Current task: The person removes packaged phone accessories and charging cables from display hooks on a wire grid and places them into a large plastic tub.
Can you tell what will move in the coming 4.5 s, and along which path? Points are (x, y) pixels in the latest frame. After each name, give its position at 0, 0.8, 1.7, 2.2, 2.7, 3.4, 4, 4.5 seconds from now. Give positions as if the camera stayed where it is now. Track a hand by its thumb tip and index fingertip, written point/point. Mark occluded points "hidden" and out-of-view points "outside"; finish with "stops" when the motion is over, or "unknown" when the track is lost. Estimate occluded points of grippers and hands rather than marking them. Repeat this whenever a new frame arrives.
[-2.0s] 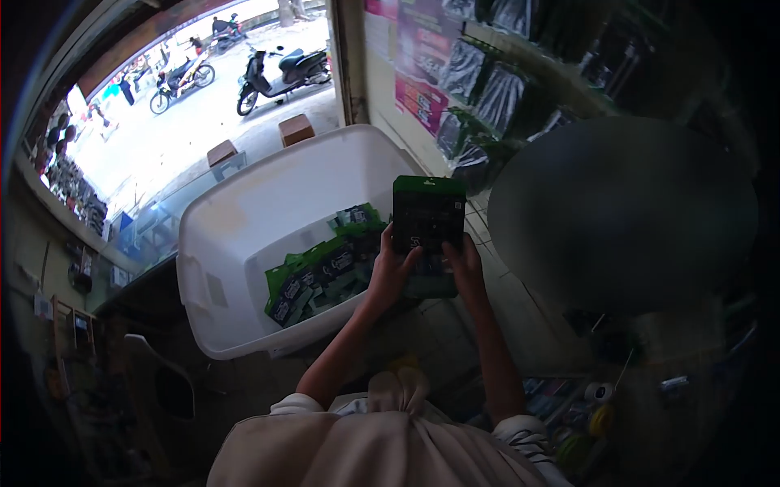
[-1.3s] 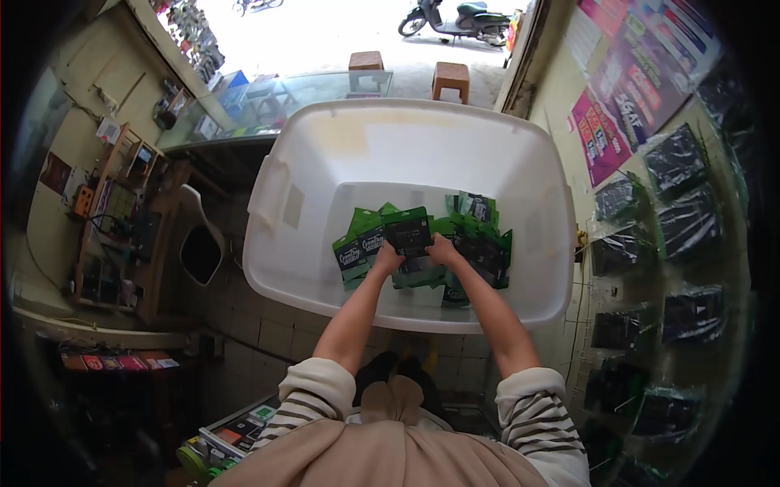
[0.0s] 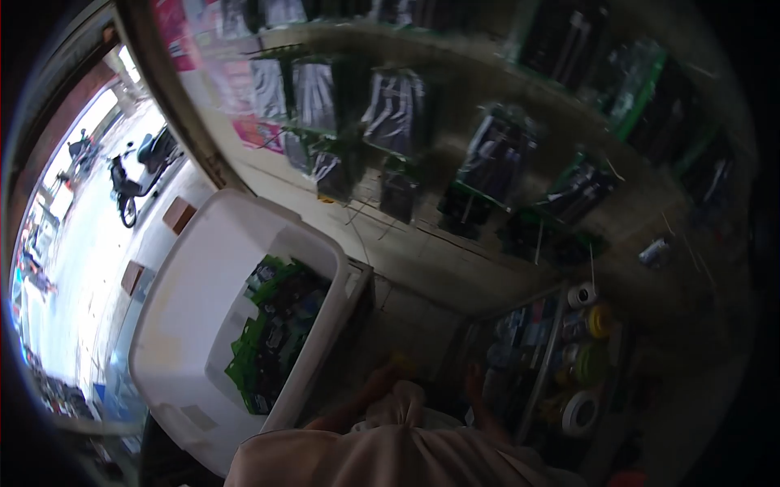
green and black cable package: (575, 247) (575, 247) (578, 251) (573, 276) (581, 312) (511, 288) (263, 303) (255, 343)
left hand: (400, 376)/(402, 371) (469, 347)/(471, 343) (575, 254)/(574, 230) (570, 265)/(570, 253) (580, 301)/(586, 283) (508, 283)/(498, 258) (273, 335)/(242, 325) (259, 357)/(245, 362)
right hand: (470, 362)/(468, 361) (521, 355)/(518, 351) (586, 256)/(593, 249) (592, 272)/(591, 272) (599, 313)/(600, 311) (520, 306)/(524, 290) (269, 301)/(271, 292) (257, 336)/(256, 328)

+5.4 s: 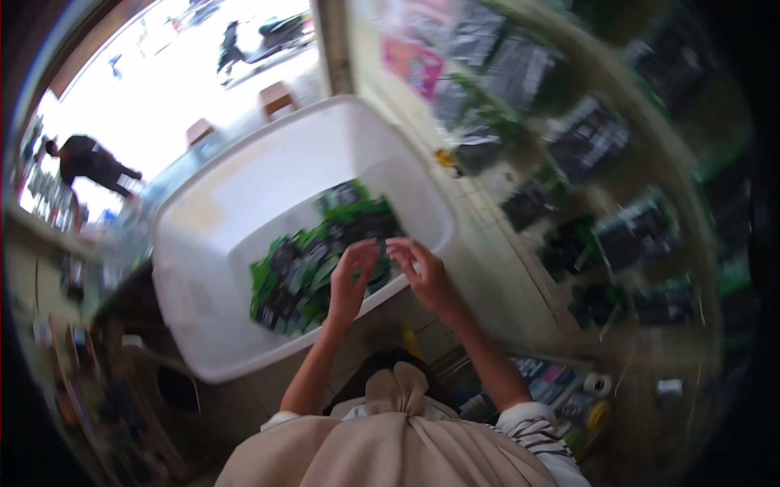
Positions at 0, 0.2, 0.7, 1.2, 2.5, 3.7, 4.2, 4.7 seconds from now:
green and black cable package: (596, 304) (596, 304) (596, 304) (596, 304) (566, 355) (304, 238) (324, 270) hidden
left hand: (370, 261)/(372, 245) (443, 328)/(452, 320) (421, 358)/(425, 352) (567, 327)/(573, 317) (580, 345)/(582, 337) (280, 253)/(264, 241) (307, 272)/(284, 259) (368, 230)/(362, 213)
right hand: (401, 256)/(395, 245) (492, 329)/(487, 322) (477, 414)/(475, 411) (588, 366)/(588, 359) (593, 366)/(591, 363) (307, 222)/(311, 220) (328, 250)/(327, 245) (385, 233)/(381, 227)

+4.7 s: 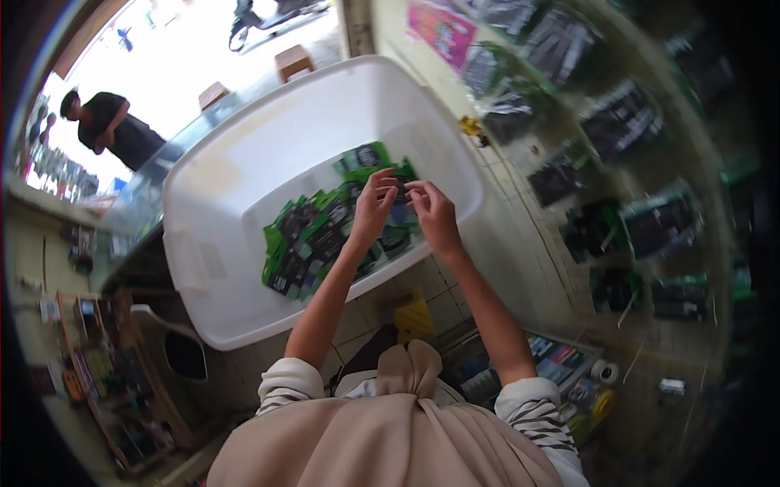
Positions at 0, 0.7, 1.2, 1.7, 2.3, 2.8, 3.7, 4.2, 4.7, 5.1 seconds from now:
green and black cable package: (615, 291) (615, 291) (615, 291) (612, 299) (605, 315) (592, 340) (363, 234) (336, 227) (343, 228) hidden
left hand: (396, 190)/(391, 172) (437, 313)/(436, 309) (529, 309)/(534, 305) (614, 287)/(625, 269) (607, 303)/(614, 289) (592, 327)/(602, 308) (353, 237)/(313, 210) (335, 222)/(296, 216) (351, 212)/(318, 194) (455, 211)/(454, 190)
right hand: (415, 194)/(411, 187) (484, 386)/(482, 385) (542, 355)/(540, 351) (626, 309)/(629, 306) (619, 327)/(616, 327) (609, 352)/(607, 349) (385, 228)/(394, 205) (344, 219)/(354, 205) (351, 209)/(353, 190) (482, 229)/(483, 216)

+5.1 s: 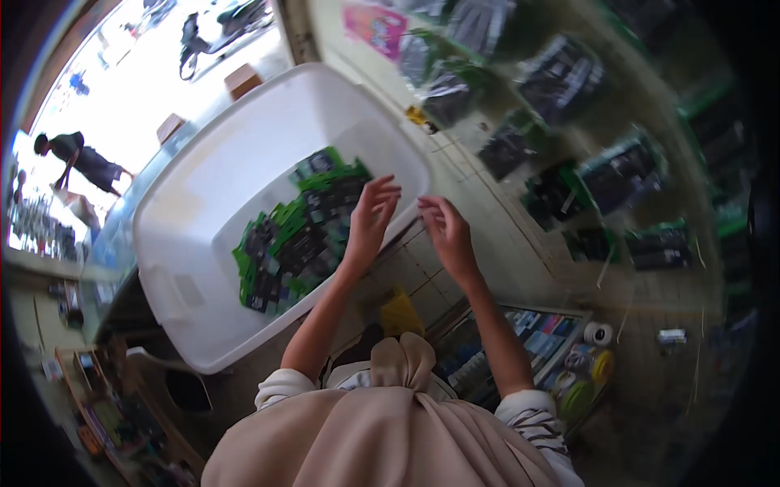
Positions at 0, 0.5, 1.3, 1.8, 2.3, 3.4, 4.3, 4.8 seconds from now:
green and black cable package: (590, 245) (590, 245) (590, 245) (584, 261) (581, 293) (315, 196) (297, 239) hidden
left hand: (395, 199)/(391, 179) (381, 327)/(381, 322) (584, 259)/(591, 244) (586, 241)/(588, 232) (580, 278)/(582, 269) (312, 226)/(298, 214) (290, 234)/(267, 225) (432, 291)/(436, 278)
right hand: (425, 213)/(425, 200) (458, 381)/(457, 378) (594, 282)/(603, 280) (603, 268)/(602, 267) (593, 305)/(590, 302) (338, 195)/(340, 189) (299, 219)/(299, 214) (466, 260)/(459, 253)

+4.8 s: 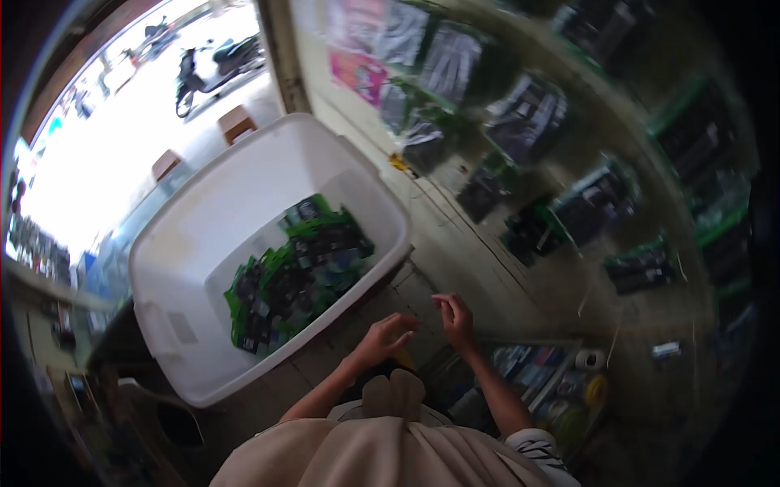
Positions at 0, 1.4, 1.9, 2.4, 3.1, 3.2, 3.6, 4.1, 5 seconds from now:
green and black cable package: (531, 231) (533, 245) (531, 254) (518, 276) (405, 273) (366, 263) (268, 261) (283, 286) hidden
left hand: (411, 332)/(414, 319) (523, 225)/(523, 204) (531, 228)/(529, 219) (518, 250)/(514, 242) (386, 279)/(367, 256) (350, 285)/(328, 259) (262, 275)/(245, 269) (274, 274)/(251, 271) (484, 261)/(483, 244)
right hand: (444, 301)/(437, 295) (554, 255)/(565, 249) (553, 251)/(557, 251) (544, 273)/(546, 269) (432, 276)/(432, 266) (393, 261)/(393, 249) (279, 246)/(286, 242) (287, 260)/(287, 257) (536, 280)/(528, 277)

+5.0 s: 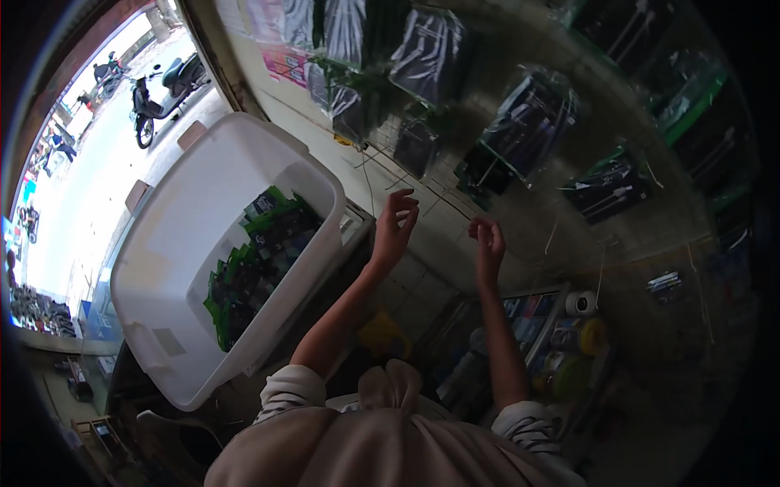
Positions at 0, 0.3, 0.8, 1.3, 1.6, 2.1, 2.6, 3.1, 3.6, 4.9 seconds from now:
green and black cable package: (483, 175) (483, 175) (487, 178) (478, 192) (466, 210) (418, 207) (231, 225) (243, 271) hidden hidden
left hand: (416, 211)/(411, 194) (455, 200)/(451, 181) (477, 177)/(472, 148) (464, 186)/(462, 167) (449, 207)/(445, 185) (391, 212)/(377, 186) (223, 248)/(200, 235) (245, 274)/(222, 279) (244, 222)/(231, 209) (467, 174)/(464, 153)
right hand: (484, 223)/(475, 220) (512, 209)/(515, 201) (499, 188)/(514, 180) (493, 197)/(507, 194) (481, 218)/(494, 213) (436, 221)/(455, 199) (247, 225)/(248, 194) (249, 263)/(247, 245) (255, 223)/(252, 211) (501, 183)/(515, 175)

